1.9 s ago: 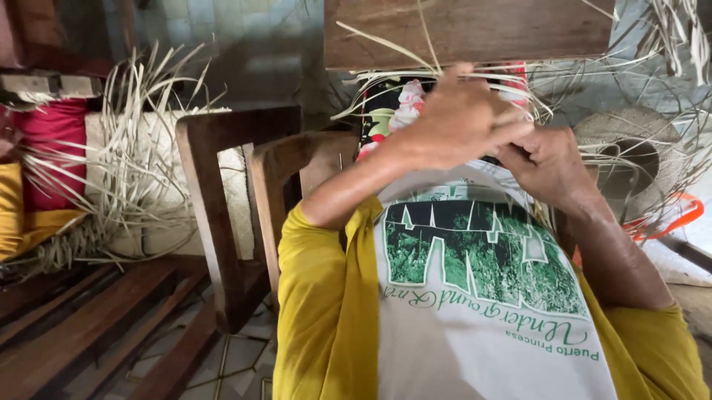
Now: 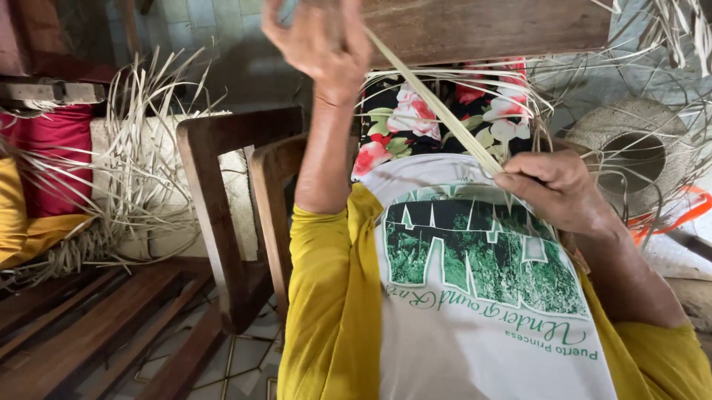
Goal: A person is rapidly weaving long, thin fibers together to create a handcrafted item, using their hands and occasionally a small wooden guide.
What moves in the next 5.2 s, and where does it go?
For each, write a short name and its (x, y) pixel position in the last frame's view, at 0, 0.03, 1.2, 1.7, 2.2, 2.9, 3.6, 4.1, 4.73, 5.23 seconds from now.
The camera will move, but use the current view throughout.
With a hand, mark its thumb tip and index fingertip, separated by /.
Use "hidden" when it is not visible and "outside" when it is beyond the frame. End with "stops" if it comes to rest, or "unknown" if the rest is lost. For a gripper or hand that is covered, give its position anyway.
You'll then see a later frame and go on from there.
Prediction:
flat wooden scraper stick: (325, 20) (319, 20) (358, 14) (357, 29) (356, 45) (395, 119) (189, 86) (393, 117) (301, 115) (289, 112)
small bunch of pale fiber strips: (436, 106) (434, 106) (452, 116) (488, 113) (448, 111) (539, 106) (371, 86) (421, 66) (389, 107) (379, 122)
left hand: outside/(340, 4) outside outside/(361, 30) (468, 128)/(471, 125) (378, 30)/(363, 41) (438, 113)/(450, 126) (114, 67)/(133, 44) (401, 98)/(410, 73) (279, 82)/(292, 89) (258, 77)/(272, 77)
right hand: (499, 183)/(511, 198) (501, 186)/(509, 199) (517, 186)/(515, 197) (518, 139)/(512, 153) (493, 164)/(504, 180) (548, 104)/(556, 58) (550, 138)/(535, 146) (444, 94)/(443, 103) (508, 111)/(510, 87) (487, 97)/(480, 101)

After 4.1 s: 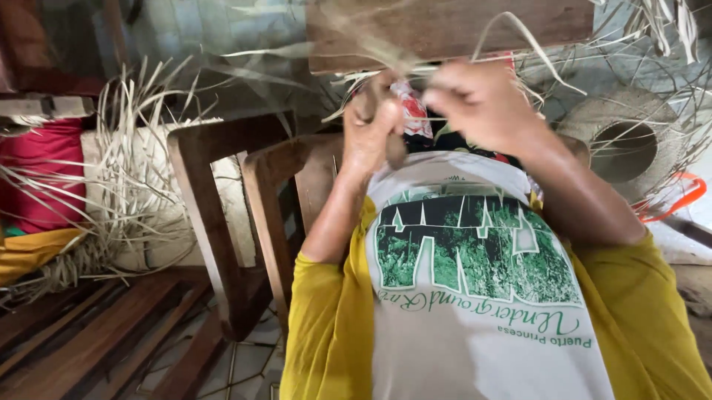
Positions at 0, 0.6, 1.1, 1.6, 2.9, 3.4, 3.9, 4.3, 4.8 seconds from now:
flat wooden scraper stick: (380, 117) (288, 120) (276, 117) (236, 88) (452, 132) (383, 67) (383, 50) (478, 97) (372, 93)
small bunch of pale fiber strips: (406, 64) (377, 107) (369, 122) (447, 71) (407, 72) (427, 104) (441, 108) (390, 84) (512, 149)
left hand: (387, 98)/(396, 72) (264, 87)/(277, 94) (243, 83)/(257, 83) (252, 80)/(241, 70) (487, 127)/(476, 95) (398, 43)/(395, 63) (436, 61)/(442, 84) (493, 98)/(472, 123) (387, 51)/(374, 85)
right hand: (431, 92)/(431, 101) (498, 106)/(499, 82) (476, 92)/(470, 96) (545, 65)/(525, 97) (469, 99)/(461, 116) (450, 137)/(466, 161) (491, 140)/(491, 144) (482, 139)/(489, 154) (662, 212)/(657, 224)

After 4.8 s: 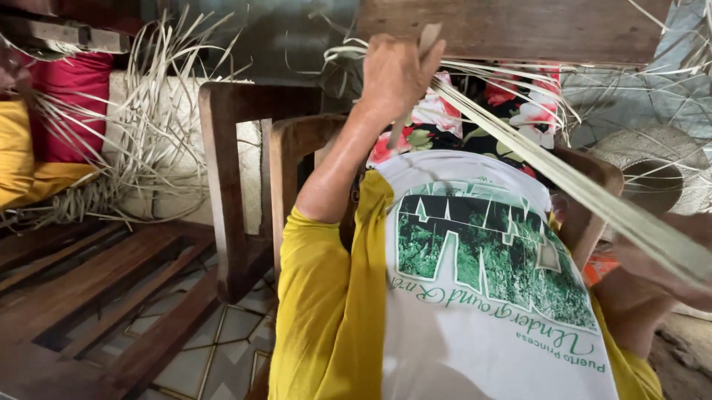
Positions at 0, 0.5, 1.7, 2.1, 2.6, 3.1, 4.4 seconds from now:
flat wooden scraper stick: (414, 83) (410, 57) (389, 65) (331, 29) (489, 147) (366, 64) (395, 68)
small bunch of pale fiber strips: (545, 164) (551, 120) (473, 127) (472, 121) (440, 84) (469, 126) (483, 145)
left hand: (439, 42)/(418, 76) (424, 60)/(410, 48) (406, 53)/(391, 40) (349, 20)/(343, 20) (522, 131)/(520, 118) (378, 46)/(379, 62) (408, 66)/(397, 55)
right hand: (683, 255)/(674, 267) outside/(694, 158) (544, 172)/(536, 179) (552, 168)/(550, 187) (520, 134)/(506, 143) (555, 184)/(547, 197) (565, 194)/(560, 202)

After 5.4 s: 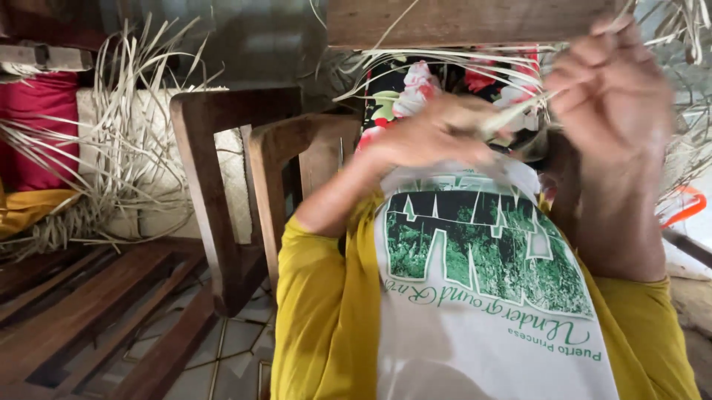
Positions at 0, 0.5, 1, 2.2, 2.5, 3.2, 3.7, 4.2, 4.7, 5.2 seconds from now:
flat wooden scraper stick: (478, 128) (326, 96) (383, 93) (317, 94) (314, 104) (360, 127) (360, 105) (344, 103) (345, 120) (337, 133)
small bunch of pale fiber strips: (517, 111) (488, 121) (504, 99) (421, 98) (419, 99) hidden hidden hidden hidden hidden
large bunch of pale fiber strips: (473, 61) (473, 61) (473, 61) (473, 61) (452, 81) (449, 77) (407, 115) (408, 130) (419, 133) (419, 112)
left hand: (491, 160)/(506, 135) (343, 110)/(338, 111) (396, 99)/(390, 99) (331, 91)/(329, 93) (327, 100)/(328, 104) (382, 103)/(368, 71) (346, 66)/(356, 49) (324, 64)/(337, 52) (325, 81)/(337, 75) (316, 96)/(327, 98)
right hand: (598, 53)/(605, 30) (709, 107)/(711, 128) unknown

